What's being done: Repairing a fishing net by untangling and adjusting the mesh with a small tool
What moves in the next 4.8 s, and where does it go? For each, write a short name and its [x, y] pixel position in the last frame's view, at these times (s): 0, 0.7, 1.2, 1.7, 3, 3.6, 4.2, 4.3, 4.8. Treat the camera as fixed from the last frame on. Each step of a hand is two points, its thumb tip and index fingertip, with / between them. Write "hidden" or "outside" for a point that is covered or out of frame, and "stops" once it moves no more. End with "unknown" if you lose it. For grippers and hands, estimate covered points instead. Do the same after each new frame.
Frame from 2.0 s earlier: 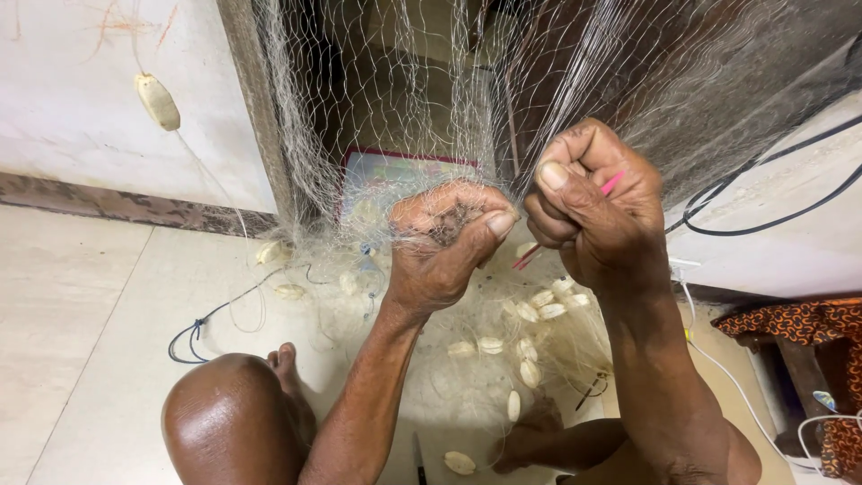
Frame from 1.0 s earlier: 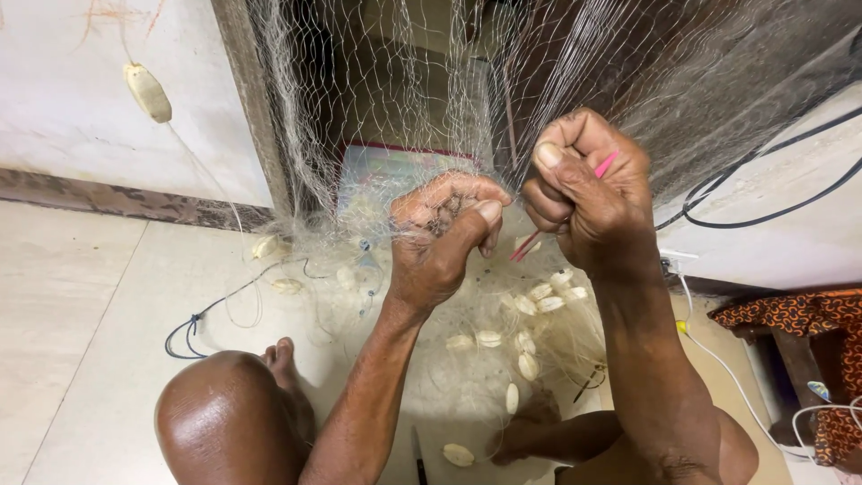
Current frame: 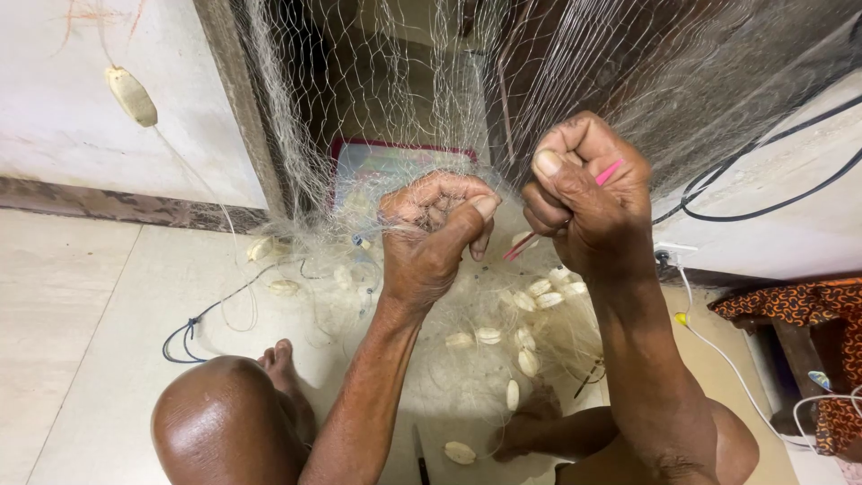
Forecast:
pink netting needle: [568, 209] [569, 211] [593, 221] [625, 317] [541, 242] [556, 237] [545, 234] [545, 232] [516, 226]
left hand: [486, 208]/[489, 204] [486, 211]/[490, 206] [486, 218]/[492, 204] [504, 225]/[494, 203] [454, 195]/[485, 199] [450, 192]/[483, 198] [456, 194]/[490, 203] [458, 193]/[491, 203] [476, 199]/[504, 211]
right hand: [547, 161]/[552, 166] [552, 161]/[559, 163] [576, 165]/[582, 177] [569, 306]/[575, 305] [538, 244]/[513, 233] [531, 231]/[538, 221] [522, 228]/[542, 225] [524, 227]/[542, 223] [490, 236]/[539, 208]

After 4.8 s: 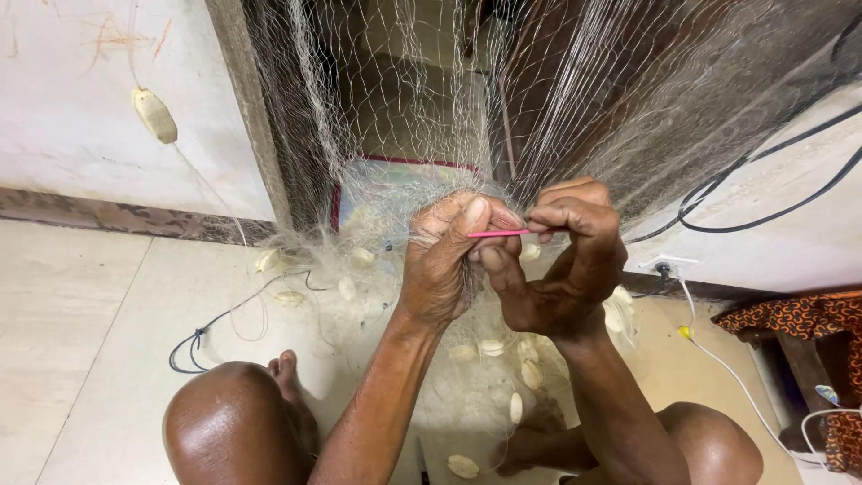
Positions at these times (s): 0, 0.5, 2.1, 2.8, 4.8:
pink netting needle: [519, 233] [502, 233] [667, 384] [756, 400] hidden
left hand: [482, 208]/[508, 219] [479, 209]/[501, 215] [474, 204]/[503, 204] [485, 233]/[500, 209] [494, 221]/[492, 211]
right hand: [494, 242]/[541, 216] [487, 237]/[502, 217] [700, 401]/[768, 385] [734, 390]/[681, 397] [831, 336]/[839, 358]

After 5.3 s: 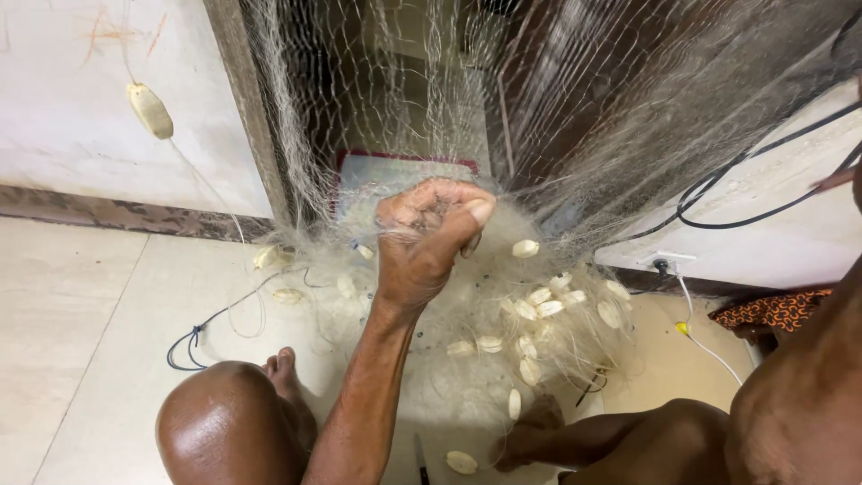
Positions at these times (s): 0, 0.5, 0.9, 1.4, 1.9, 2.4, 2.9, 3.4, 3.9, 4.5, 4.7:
translucent fishing net with floats: [442, 162] [441, 153] [442, 155] [439, 154] [436, 150] [437, 152] [428, 149] [429, 144] [441, 152] [438, 150] [444, 155]
pink netting needle: hidden hidden [652, 294] [556, 264] [502, 281] [498, 270] [488, 262] stops
small black-handled knife: [422, 465] [422, 465] [422, 465] [422, 465] [422, 465] [422, 465] [422, 465] [438, 459] [447, 428] [565, 381] [562, 277]
left hand: [488, 209]/[492, 206] [464, 199]/[481, 194] [468, 200]/[488, 193] [455, 191]/[486, 183] [452, 185]/[475, 184] [456, 187]/[473, 186] [447, 189]/[465, 185] [451, 184]/[467, 182] [467, 197]/[485, 193] [460, 196]/[476, 192] [470, 203]/[486, 197]

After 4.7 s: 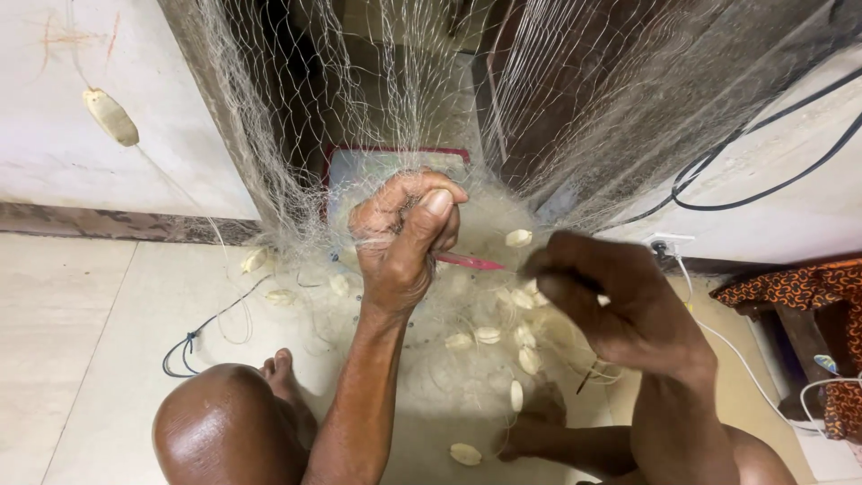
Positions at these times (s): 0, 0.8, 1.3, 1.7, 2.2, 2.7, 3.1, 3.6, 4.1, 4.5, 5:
translucent fishing net with floats: [412, 155] [421, 159] [425, 159] [434, 163] [440, 164] [443, 166] [446, 166] [439, 166] [421, 159] [411, 151] [408, 150]
small black-handled knife: [536, 276] [468, 202] [466, 200] [477, 204] [480, 208] [480, 216] [484, 217] [521, 268] [515, 337] hidden hidden
left hand: [442, 203]/[458, 196] [445, 198]/[468, 193] [443, 194]/[477, 195] [463, 203]/[482, 201] [461, 205]/[486, 208] [465, 208]/[490, 214] [475, 210]/[492, 216] [456, 206]/[487, 214] [450, 205]/[465, 204] [435, 194]/[451, 194] [433, 194]/[450, 194]
right hand: [535, 301]/[525, 298] [462, 215]/[493, 232] [484, 209]/[504, 242] [502, 210]/[498, 251] [504, 211]/[500, 260] [506, 214]/[511, 268] [505, 219]/[521, 272] [496, 284]/[519, 305] [517, 365]/[513, 369] [518, 416]/[506, 405] [389, 433]/[396, 438]

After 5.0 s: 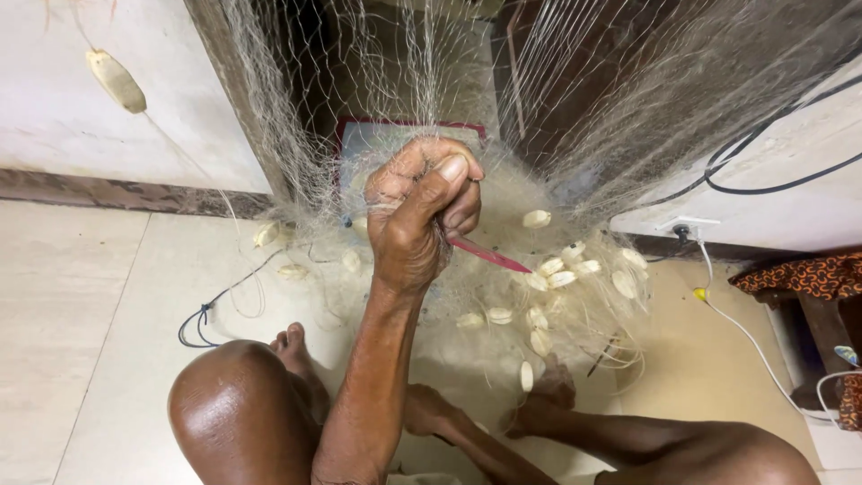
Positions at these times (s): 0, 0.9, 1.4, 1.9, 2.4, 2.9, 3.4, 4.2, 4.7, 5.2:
translucent fishing net with floats: [427, 124] [404, 122] [424, 126] [413, 126] [411, 123] [413, 130] [419, 129] [408, 124] [412, 122] [419, 127]
pink netting needle: [482, 252] [473, 252] [509, 262] [777, 311] [771, 219] [545, 205] [566, 191] [594, 145] [650, 129] [654, 96]
left hand: [452, 172]/[471, 172] [422, 164]/[440, 163] [446, 170]/[460, 174] [437, 172]/[455, 170] [432, 175]/[447, 169] [439, 180]/[456, 175] [444, 177]/[465, 177] [435, 177]/[452, 172] [432, 181]/[447, 173] [447, 184]/[464, 179]
right hand: [399, 415]/[406, 420] [424, 419]/[424, 416] [583, 279]/[555, 264] outside [721, 209]/[722, 205] [485, 206]/[500, 189] [505, 178]/[521, 187] [605, 145]/[573, 166] [577, 132]/[525, 131] [559, 108]/[545, 122]

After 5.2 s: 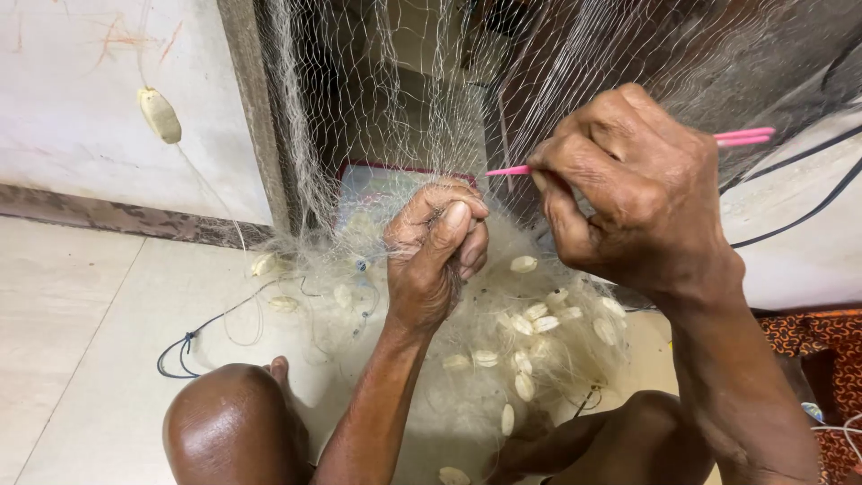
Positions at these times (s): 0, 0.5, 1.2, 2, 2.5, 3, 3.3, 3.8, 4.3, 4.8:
translucent fishing net with floats: [439, 164] [443, 168] [444, 165] [443, 153] [443, 154] [439, 175] [443, 171] [459, 172] [510, 177] [511, 197]
pink netting needle: [633, 152] [589, 180] [567, 197] [720, 331] [623, 294] [607, 291] [611, 297] [611, 313] [555, 316] [587, 300]
left hand: [460, 213]/[475, 210] [456, 210]/[472, 212] [458, 207]/[473, 203] [455, 200]/[466, 185] [441, 203]/[449, 175] [413, 208]/[440, 199] [424, 214]/[461, 183] [472, 229]/[487, 172] [550, 313]/[531, 168] [489, 298]/[532, 221]
right hand: [556, 156]/[544, 167] [542, 194]/[547, 190] [511, 222]/[500, 210] [659, 341]/[658, 344] [569, 305]/[571, 267] [555, 293]/[556, 278] [561, 295]/[575, 296] [576, 303]/[564, 289] [491, 326]/[535, 262] [537, 277]/[541, 277]

